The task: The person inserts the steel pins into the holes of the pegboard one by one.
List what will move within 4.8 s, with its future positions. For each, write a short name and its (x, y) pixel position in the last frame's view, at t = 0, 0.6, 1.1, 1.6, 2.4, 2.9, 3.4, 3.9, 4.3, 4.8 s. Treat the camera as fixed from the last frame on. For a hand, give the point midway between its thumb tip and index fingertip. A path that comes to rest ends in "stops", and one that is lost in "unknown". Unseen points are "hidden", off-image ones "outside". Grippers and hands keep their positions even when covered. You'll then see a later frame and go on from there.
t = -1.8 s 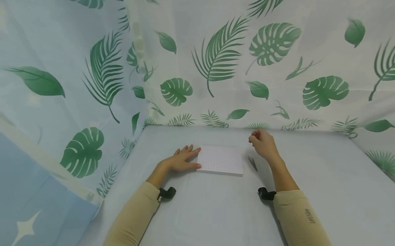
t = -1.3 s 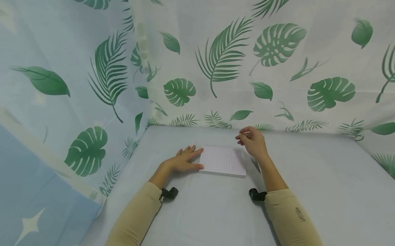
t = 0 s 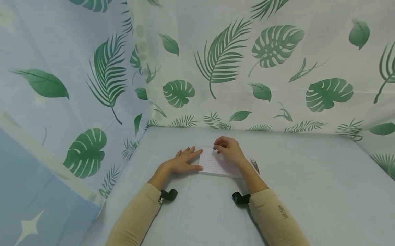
right hand: (221, 146) (218, 148) (218, 148) (217, 151) (222, 150) (236, 144) (248, 147) (253, 146) (259, 151) (264, 160)

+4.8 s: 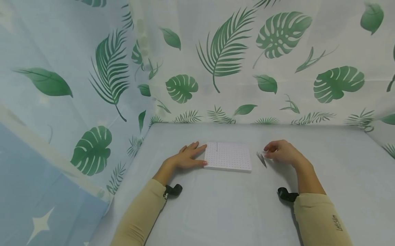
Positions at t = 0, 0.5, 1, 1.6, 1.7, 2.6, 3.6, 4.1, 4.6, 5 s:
thin steel pin: hidden hidden (265, 160) (268, 162) (269, 162) (269, 160) (266, 148) (256, 141) (239, 137) (231, 137)
right hand: (270, 154) (270, 157) (270, 158) (274, 159) (274, 159) (276, 159) (273, 146) (262, 139) (245, 133) (239, 132)

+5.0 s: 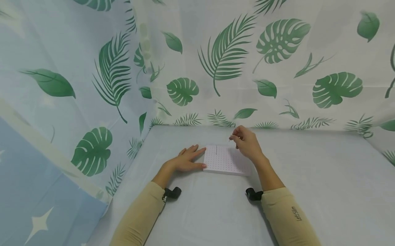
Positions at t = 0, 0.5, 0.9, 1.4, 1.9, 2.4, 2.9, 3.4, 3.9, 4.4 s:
thin steel pin: (230, 140) (223, 148) (220, 150) stops
right hand: (239, 136) (231, 143) (227, 147) (226, 147) (224, 149) (225, 150) (225, 151) (237, 144) (250, 143) (263, 146)

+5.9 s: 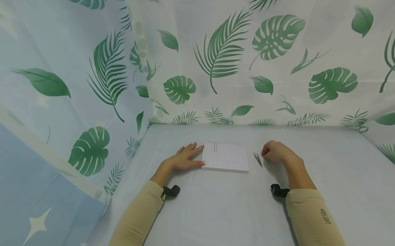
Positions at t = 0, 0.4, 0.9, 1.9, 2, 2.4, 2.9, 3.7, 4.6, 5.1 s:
thin steel pin: (264, 158) (262, 155) (263, 151) (252, 145) (251, 144) (247, 140) (239, 137) (227, 138) (220, 148) (219, 148)
right hand: (270, 156) (271, 155) (271, 152) (258, 142) (257, 141) (253, 134) (246, 132) (234, 136) (227, 144) (226, 145)

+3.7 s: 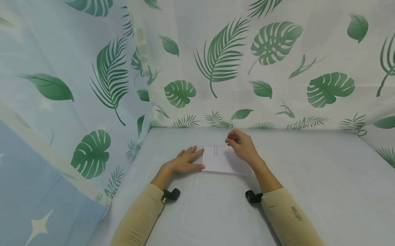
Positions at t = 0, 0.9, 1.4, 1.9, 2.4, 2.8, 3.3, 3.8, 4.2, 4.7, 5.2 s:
thin steel pin: (227, 141) (220, 151) stops
right hand: (234, 139) (227, 147) (226, 148) (225, 149) (226, 150) (227, 150) (235, 143) (252, 141) (259, 144) (263, 152) (265, 159)

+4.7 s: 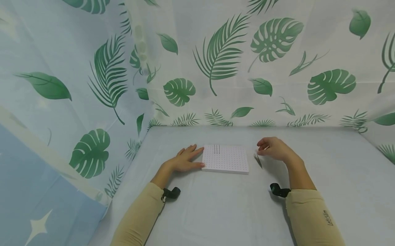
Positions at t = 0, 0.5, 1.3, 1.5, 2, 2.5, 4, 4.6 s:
thin steel pin: hidden (259, 160) (259, 160) (260, 160) (261, 159) (261, 156) (249, 140) (238, 139)
right hand: (263, 150) (266, 157) (266, 159) (266, 159) (269, 159) (269, 156) (255, 138) (245, 136)

